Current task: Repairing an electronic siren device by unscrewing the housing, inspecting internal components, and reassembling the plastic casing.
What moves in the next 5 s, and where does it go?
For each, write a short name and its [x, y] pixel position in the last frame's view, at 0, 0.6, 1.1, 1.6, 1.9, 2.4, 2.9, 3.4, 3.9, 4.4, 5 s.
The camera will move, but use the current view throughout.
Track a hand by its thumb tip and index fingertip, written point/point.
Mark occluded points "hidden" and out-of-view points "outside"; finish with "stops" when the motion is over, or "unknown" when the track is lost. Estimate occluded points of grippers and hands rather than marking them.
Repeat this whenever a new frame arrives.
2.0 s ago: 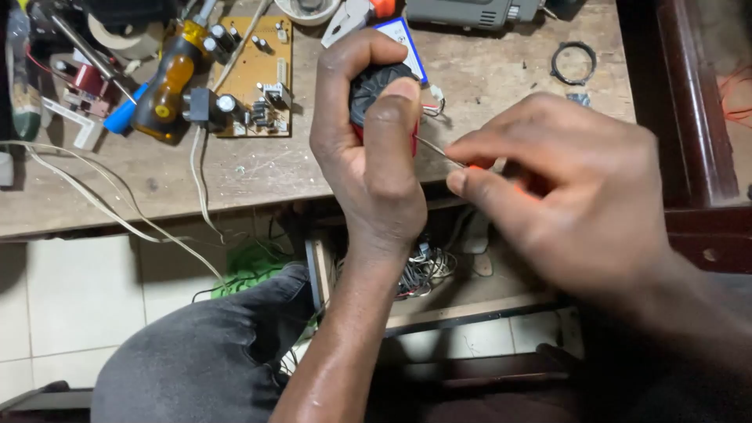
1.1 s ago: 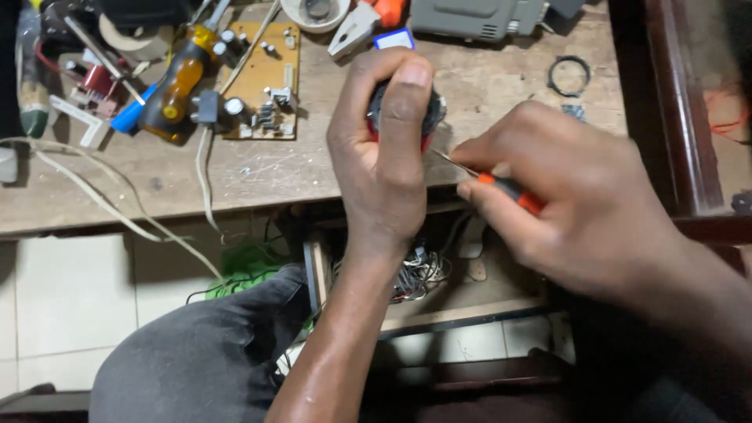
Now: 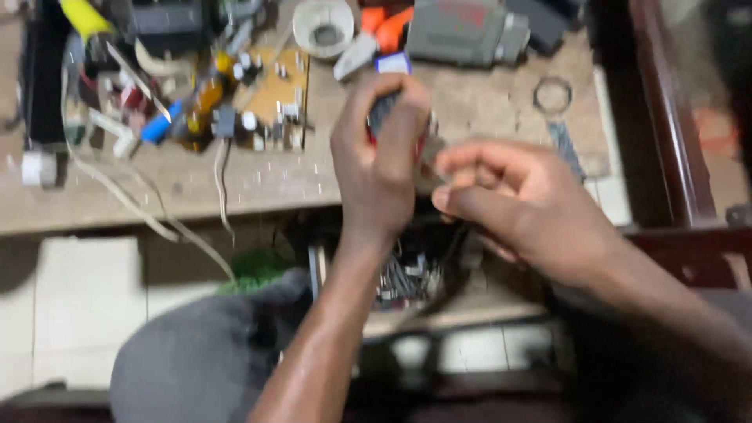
red siren body with black cap and tape strip: [397, 125] [423, 129] [428, 124] [420, 130] [397, 109] [386, 113] [387, 109] [356, 94] [354, 98] [333, 75] [348, 92]
small orange and grey screwdriver: [477, 187] [474, 185] [496, 211] [497, 215] [496, 139] [467, 116] [452, 92] [456, 79] [463, 98] [466, 111] [471, 127]
left hand: [413, 99]/[419, 106] [406, 80]/[429, 97] [403, 82]/[439, 102] [397, 89]/[432, 107] [383, 51]/[360, 31] [349, 56]/[410, 95] [361, 63]/[410, 98] [328, 44]/[354, 78] [329, 50]/[357, 85] [364, 85]/[331, 40] outside
right hand: [439, 197]/[433, 177] [434, 201]/[451, 179] [454, 174]/[441, 182] [449, 179]/[424, 188] [456, 163]/[451, 152] [413, 140]/[418, 112] [404, 117]/[413, 85] [433, 101]/[428, 77] [462, 107]/[458, 84] [435, 78]/[425, 97] outside

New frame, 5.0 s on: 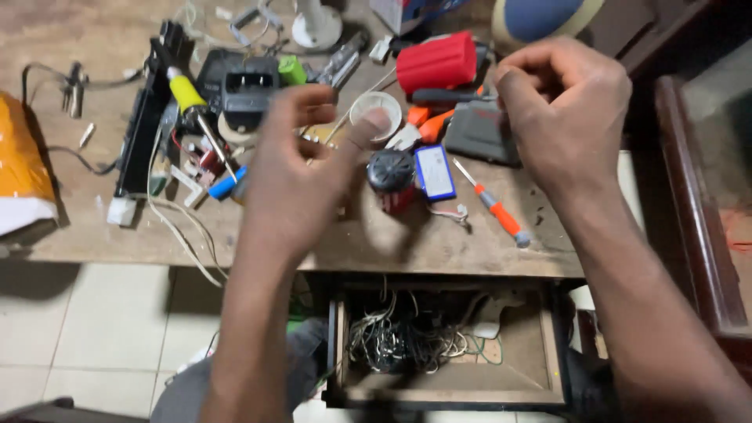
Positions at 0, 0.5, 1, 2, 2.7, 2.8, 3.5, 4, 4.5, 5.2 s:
red siren body with black cap and tape strip: [391, 180] [391, 180] [391, 180] [388, 165] [389, 130] [387, 120] [364, 88] [421, 107] [379, 100] [384, 109]
red ribbed hollow plastic cover: [436, 62] [436, 62] [436, 62] [436, 62] [433, 57] [451, 56] [443, 55] [474, 51] [480, 50] [467, 112]
left hand: [379, 114]/[332, 93] [342, 105]/[338, 98] [192, 91]/[206, 77] [396, 200]/[398, 138] [390, 171]/[387, 111] [388, 159]/[383, 102] [354, 67]/[332, 80] [419, 93]/[434, 114] [337, 53]/[411, 91] [350, 73]/[404, 105]
right hand: [513, 79]/[496, 80] [564, 57]/[555, 58] [589, 79]/[578, 72] [565, 76]/[556, 67] [465, 49]/[471, 41] [498, 38]/[501, 28] [500, 59]/[475, 20] [482, 57]/[470, 43] [510, 52]/[493, 63] [417, 126]/[446, 91]

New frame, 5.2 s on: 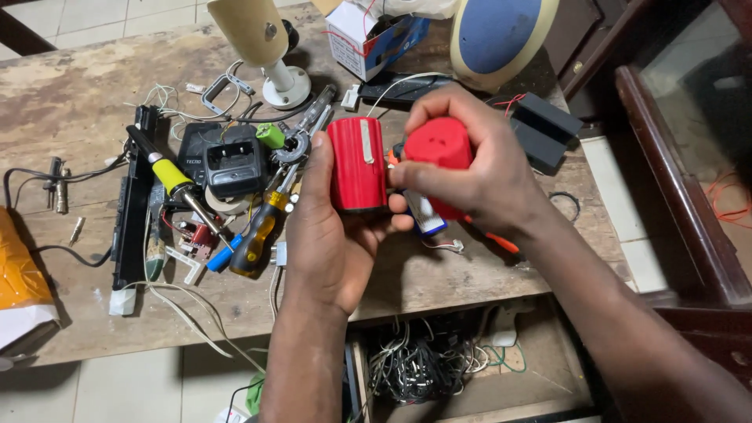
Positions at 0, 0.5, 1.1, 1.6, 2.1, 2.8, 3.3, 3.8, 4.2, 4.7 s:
red siren body with black cap and tape strip: [357, 165] [364, 173] [373, 175] [372, 176] [375, 173] [376, 172] [376, 174] [377, 180] stops
red ribbed hollow plastic cover: [438, 153] [432, 175] [437, 182] [445, 181] [445, 183] [448, 165] [450, 166] [437, 178] [436, 182] [431, 189]
left hand: [319, 136]/[378, 151] [341, 141]/[363, 135] [345, 139]/[384, 149] [341, 139]/[384, 145] [343, 134]/[386, 149] [346, 135]/[388, 146] [361, 125]/[389, 136] [360, 129]/[367, 149] [359, 129]/[373, 157] [369, 138]/[368, 152]
right hand: [392, 176]/[414, 136] [385, 169]/[383, 162] [403, 145]/[402, 154] [403, 146]/[394, 153] [405, 146]/[404, 156] [406, 142]/[401, 148] [401, 139]/[397, 148] [390, 153]/[386, 157] [390, 160]/[386, 154] [396, 162]/[392, 166]

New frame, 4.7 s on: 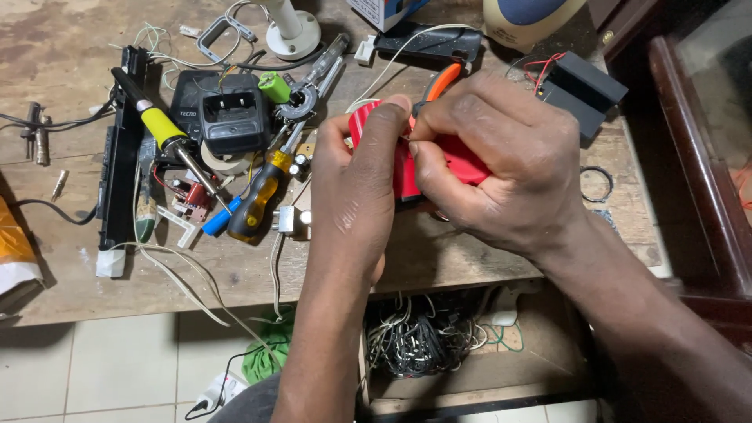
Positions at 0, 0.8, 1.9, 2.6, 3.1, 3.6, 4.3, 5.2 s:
red siren body with black cap and tape strip: [395, 153] [391, 164] [403, 167] [400, 158] [413, 162] [419, 165] [405, 159] [423, 169]
red ribbed hollow plastic cover: [463, 162] [480, 173] [478, 206] [479, 185] [478, 182] [484, 179] [481, 190] [494, 190]
left hand: [396, 99]/[388, 119] [340, 85]/[406, 118] [352, 92]/[404, 126] [340, 81]/[398, 119] [367, 82]/[403, 120] [383, 85]/[413, 123] [360, 83]/[397, 117] [395, 80]/[420, 136]
right hand: [424, 130]/[420, 134] [423, 162]/[418, 159] [416, 174]/[435, 165] [420, 164]/[417, 156] [434, 158]/[425, 146] [438, 171]/[433, 138] [413, 172]/[418, 148] [445, 131]/[447, 136]

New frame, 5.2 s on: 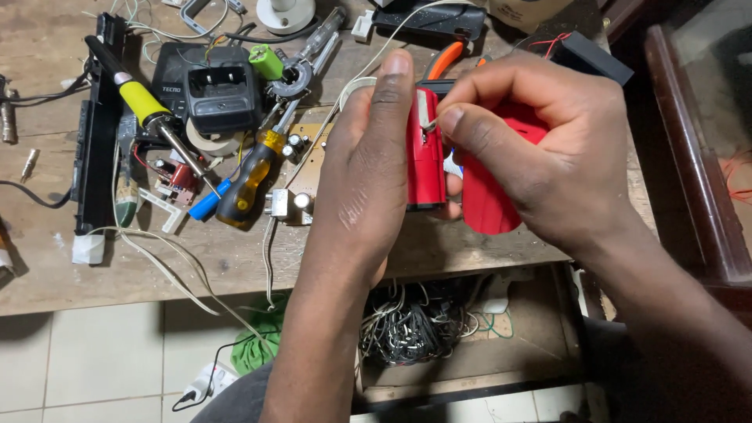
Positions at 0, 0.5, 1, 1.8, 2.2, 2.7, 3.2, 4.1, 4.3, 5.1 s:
red siren body with black cap and tape strip: [424, 150] [423, 159] [425, 164] [429, 162] [430, 166] [434, 174] [439, 173] [454, 160] [460, 169] [473, 184]
red ribbed hollow plastic cover: [496, 174] [504, 184] [514, 187] [514, 176] [523, 179] [538, 183] [562, 157] [541, 180] [552, 186] [588, 203]
left hand: [397, 52]/[421, 115] [421, 62]/[445, 121] [418, 65]/[458, 124] [422, 61]/[449, 115] [425, 66]/[458, 109] [436, 79]/[470, 108] [442, 99]/[464, 100] [464, 110]/[462, 112] [467, 118]/[473, 109] [477, 130]/[500, 113]
right hand: [447, 112]/[448, 117] [451, 109]/[452, 131] [455, 123]/[448, 133] [444, 123]/[450, 128] [452, 118]/[466, 114] [459, 122]/[479, 123] [484, 123]/[473, 116] [498, 119]/[490, 128] [503, 119]/[495, 129] [527, 121]/[555, 95]

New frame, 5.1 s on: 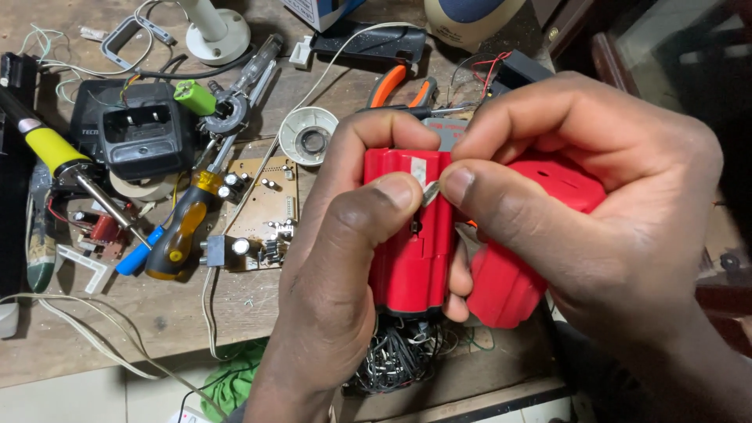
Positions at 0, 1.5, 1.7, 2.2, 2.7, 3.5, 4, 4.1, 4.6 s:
red siren body with black cap and tape strip: [409, 231] [418, 213] [417, 210] [391, 194] [394, 194] [353, 168] [336, 171] [330, 172] [336, 179]
red ribbed hollow plastic cover: [529, 241] [521, 227] [519, 233] [479, 255] [507, 240] [496, 248] [499, 203] [532, 185] [554, 181]
left hand: [399, 182]/[435, 152] [398, 163]/[434, 154] [399, 164]/[433, 155] [358, 155]/[382, 143] [363, 155]/[389, 125] [365, 152]/[349, 102] [336, 150]/[317, 103] [331, 153]/[313, 108] [328, 185]/[336, 107]
right hand: [461, 159]/[487, 131] [458, 189]/[452, 175] [456, 192]/[443, 180] [433, 192]/[408, 188] [419, 209]/[424, 190] [423, 226]/[404, 181] [534, 141]/[467, 106] [533, 111]/[483, 106] [542, 108]/[493, 119]

